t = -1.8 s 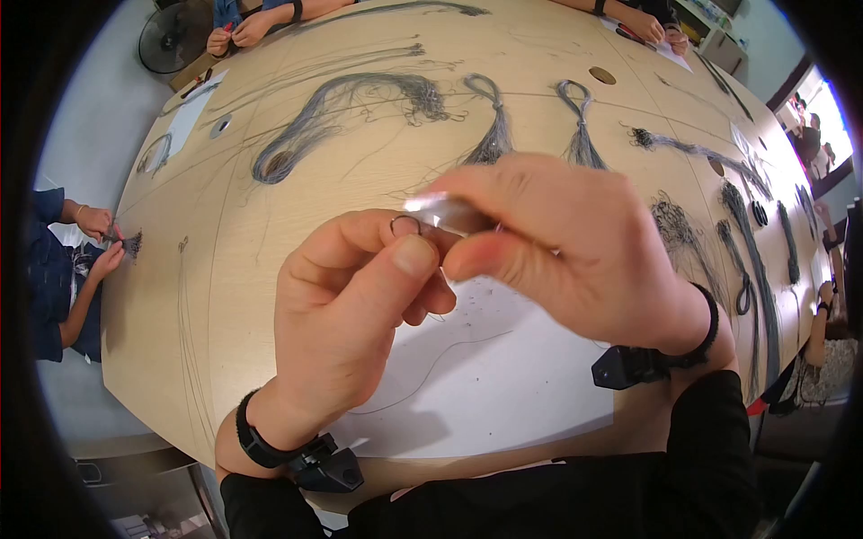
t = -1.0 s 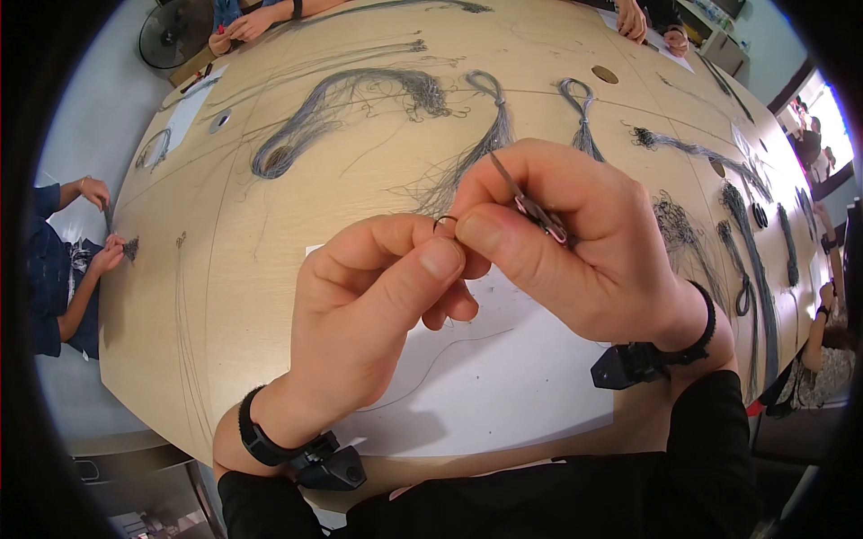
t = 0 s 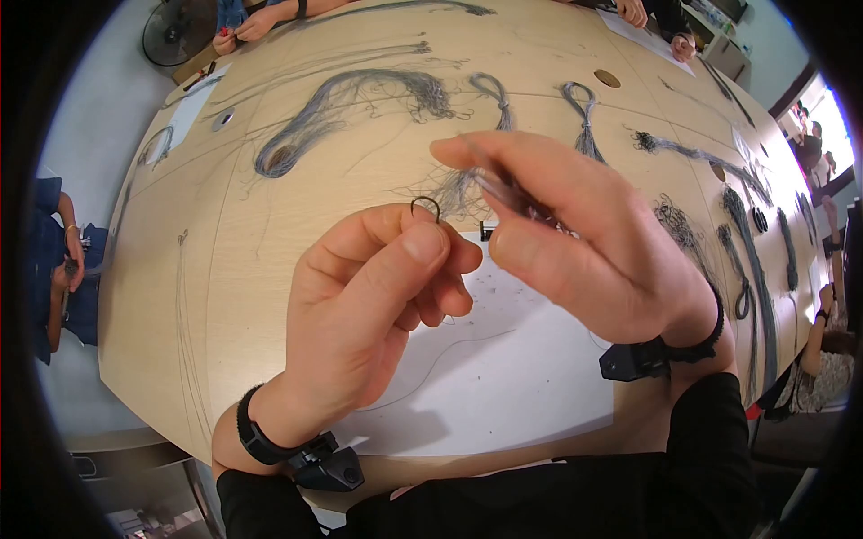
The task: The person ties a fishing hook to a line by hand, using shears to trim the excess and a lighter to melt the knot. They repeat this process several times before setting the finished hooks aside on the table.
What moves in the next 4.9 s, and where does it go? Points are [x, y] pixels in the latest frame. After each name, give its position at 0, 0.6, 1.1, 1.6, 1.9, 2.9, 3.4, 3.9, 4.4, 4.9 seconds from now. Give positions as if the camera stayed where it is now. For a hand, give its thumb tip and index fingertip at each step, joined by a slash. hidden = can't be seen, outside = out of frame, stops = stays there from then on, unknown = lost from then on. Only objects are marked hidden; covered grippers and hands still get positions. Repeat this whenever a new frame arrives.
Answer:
black fishing hook with line: [427, 205] [426, 214] [454, 226] [431, 211] [436, 223] [420, 223] [431, 217] [440, 223] [435, 224] [418, 225]
pink thread snips: [526, 206] [515, 236] [562, 216] [510, 228] [514, 237] [519, 232] [516, 230] [510, 231] [513, 233] [506, 225]
left hand: [409, 234]/[440, 231] [408, 242]/[439, 222] [439, 254]/[461, 235] [414, 240]/[445, 225] [419, 253]/[450, 229] [413, 247]/[435, 229] [424, 246]/[436, 221] [431, 248]/[442, 224] [407, 256]/[436, 220] [408, 239]/[439, 223]
right hand: [514, 241]/[465, 173] [478, 278]/[443, 159] [487, 240]/[491, 231] [469, 292]/[451, 193] [466, 293]/[452, 201] [465, 292]/[464, 207] [477, 293]/[461, 189] [464, 300]/[453, 206] [463, 294]/[455, 204] [460, 288]/[442, 189]

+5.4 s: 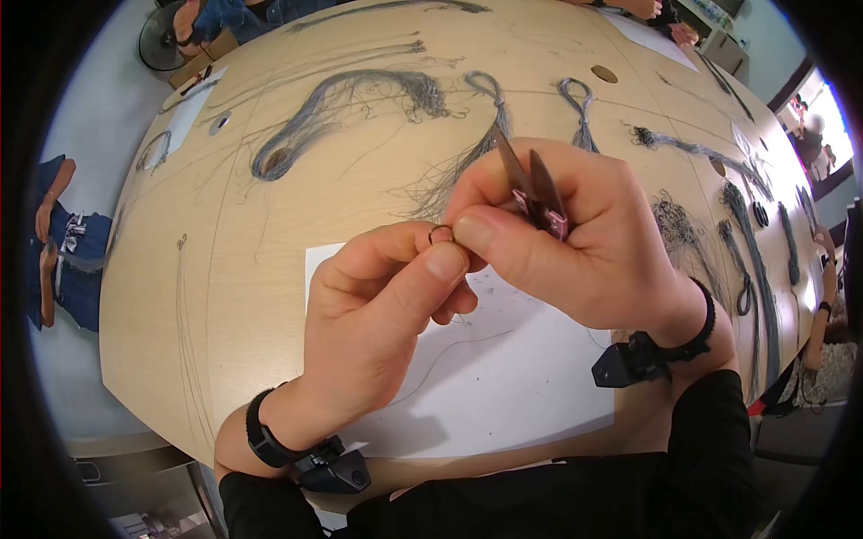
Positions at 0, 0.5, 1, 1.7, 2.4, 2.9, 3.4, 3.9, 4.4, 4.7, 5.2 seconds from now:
black fishing hook with line: [442, 230] [444, 227] [385, 173] [405, 187] [403, 190] [420, 199] [422, 201] [423, 198] [417, 195] [427, 201] [442, 216]
pink thread snips: [543, 210] [536, 213] [488, 369] [497, 352] stops
white and red lighter: hidden hidden [522, 233] [492, 233] [502, 205] [493, 224] [491, 233] [490, 233] [489, 225] [523, 178] [527, 182]
left hand: [431, 257]/[452, 237] [433, 255]/[454, 237] [381, 196]/[408, 191] [399, 209]/[422, 212] [392, 222]/[424, 207] [406, 224]/[437, 225] [404, 226]/[439, 223] [405, 224]/[440, 222] [404, 219]/[434, 220] [411, 228]/[438, 227] [433, 243]/[456, 238]
right hand: [476, 227]/[462, 216] [483, 225]/[478, 227] [514, 378]/[509, 359] [518, 245]/[517, 235] [496, 110]/[485, 240] [492, 140]/[488, 262] [489, 157]/[482, 272] [481, 159]/[479, 274] [485, 148]/[481, 272] [470, 214]/[457, 202] [482, 210]/[478, 214]

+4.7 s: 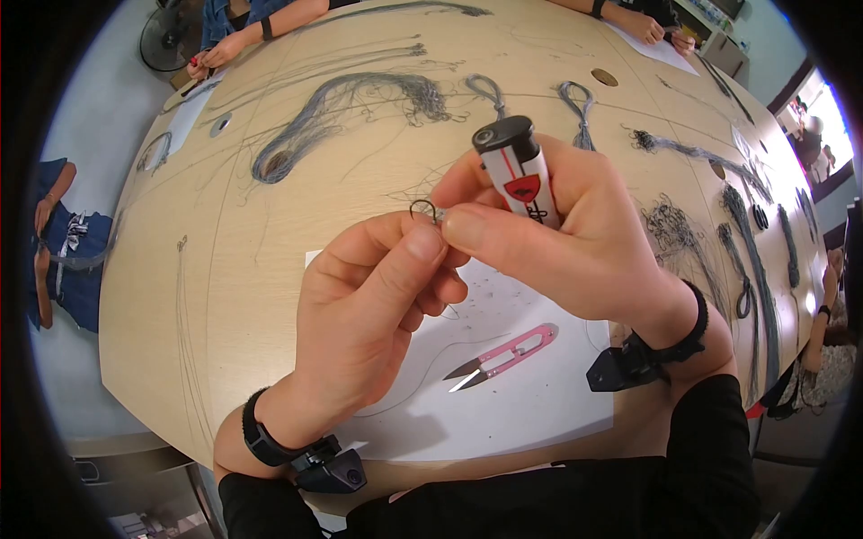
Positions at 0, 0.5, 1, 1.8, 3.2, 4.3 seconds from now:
black fishing hook with line: [426, 206] [441, 221] [433, 219] [432, 228] [369, 177] [380, 195]
pink thread snips: [504, 356] [504, 356] [504, 356] [504, 356] [504, 356] [471, 223]
white and red lighter: [522, 185] [526, 188] [542, 174] [542, 190] [511, 242] hidden
left hand: [410, 233]/[438, 232] [432, 248]/[455, 243] [426, 248]/[450, 241] [429, 251]/[445, 242] [360, 203]/[385, 198] [373, 230]/[397, 196]
right hand: [469, 219]/[457, 207] [482, 215]/[478, 220] [490, 202]/[482, 205] [507, 195]/[507, 171] [514, 353]/[514, 331] [447, 270]/[445, 207]

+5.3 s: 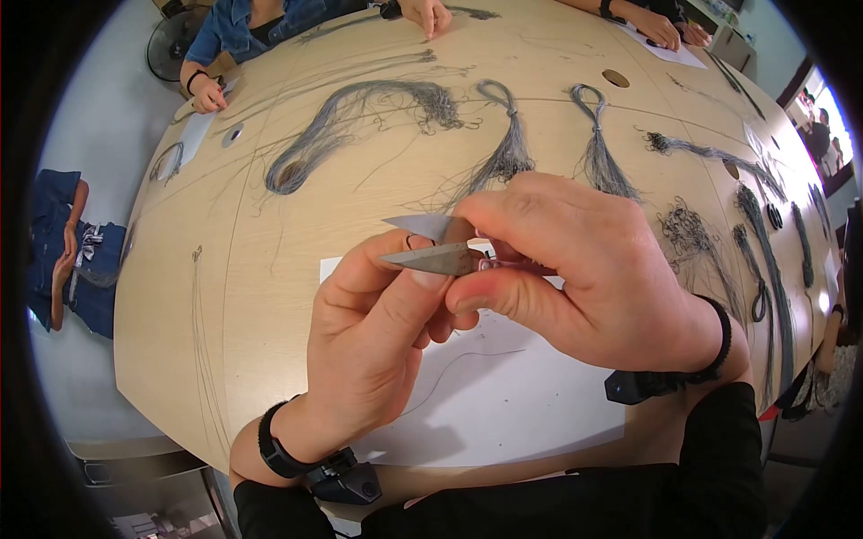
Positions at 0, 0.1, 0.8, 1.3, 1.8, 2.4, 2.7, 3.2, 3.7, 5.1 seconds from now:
black fishing hook with line: [417, 239] [416, 240] [403, 226] [416, 238] [413, 241] [404, 243] [401, 248] [394, 256] [439, 256] [448, 280]
pink thread snips: [488, 256] [489, 258] [502, 226] [486, 254] [482, 256] [475, 261] [473, 265] [471, 264] [516, 247] [535, 249]
left hand: [416, 262]/[438, 242] [420, 263]/[439, 240] [394, 251]/[419, 233] [414, 268]/[425, 225] [412, 265]/[431, 233] [407, 267]/[426, 235] [409, 275]/[427, 238] [414, 264]/[428, 241] [438, 283]/[438, 259] [452, 308]/[457, 291]
right hand: [468, 298]/[467, 230] [472, 300]/[471, 232] [482, 273]/[487, 212] [468, 299]/[468, 237] [460, 305]/[463, 234] [450, 309]/[462, 232] [447, 318]/[455, 236] [447, 314]/[455, 240] [488, 277]/[465, 226] [499, 282]/[493, 273]

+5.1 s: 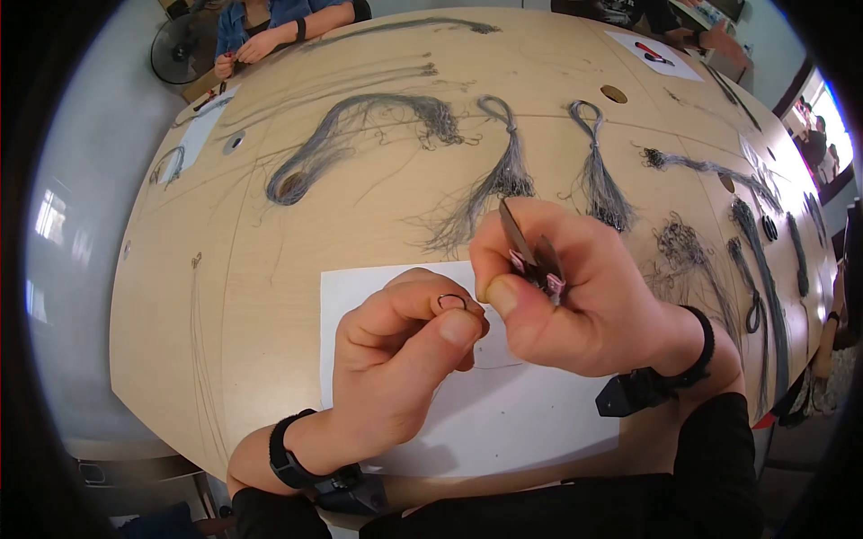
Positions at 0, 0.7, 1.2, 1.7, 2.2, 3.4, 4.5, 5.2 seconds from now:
black fishing hook with line: [453, 299] [450, 292] [413, 264] [445, 286] [375, 268] hidden [442, 274] [430, 267]
pink thread snips: [538, 272] [546, 304] [514, 273] [519, 283] [485, 296] [473, 294] [540, 270] [523, 327]
left hand: [457, 325]/[462, 309] [454, 318]/[460, 301] [408, 294]/[423, 273] [444, 316]/[451, 287] [396, 291]/[389, 266] unknown
right hand: [503, 302]/[497, 293] [486, 309]/[497, 279] [491, 328]/[465, 236] [492, 336]/[461, 243] [469, 348]/[446, 269] [463, 332]/[449, 302] [507, 296]/[477, 243] [479, 312]/[501, 290]

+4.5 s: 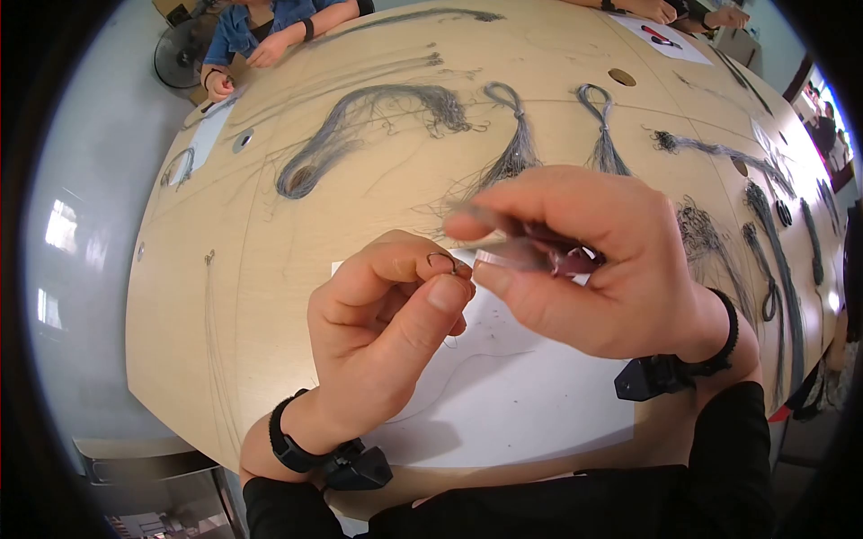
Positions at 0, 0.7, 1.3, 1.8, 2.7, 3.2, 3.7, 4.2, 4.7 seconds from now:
black fishing hook with line: [442, 257] [429, 250] [417, 244] [420, 255] [418, 260] [417, 263] [459, 283] [452, 276] [470, 288]
pink thread snips: [542, 251] [527, 311] [502, 254] [494, 268] [490, 270] [503, 239] [548, 270] [564, 246] [554, 288]
left hand: [443, 294]/[444, 271] [470, 315]/[470, 301] [415, 280]/[422, 256] [429, 296]/[432, 252] [429, 287]/[436, 258] [426, 284]/[430, 265] [457, 299]/[447, 287] [457, 307]/[454, 288] [471, 316]/[472, 294]
right hand: [509, 278]/[476, 223] [483, 296]/[502, 272] [482, 297]/[445, 204] [476, 303]/[446, 233] [473, 311]/[454, 238] [484, 286]/[464, 222] [498, 295]/[476, 258] [512, 271]/[507, 245] [504, 309]/[501, 268]

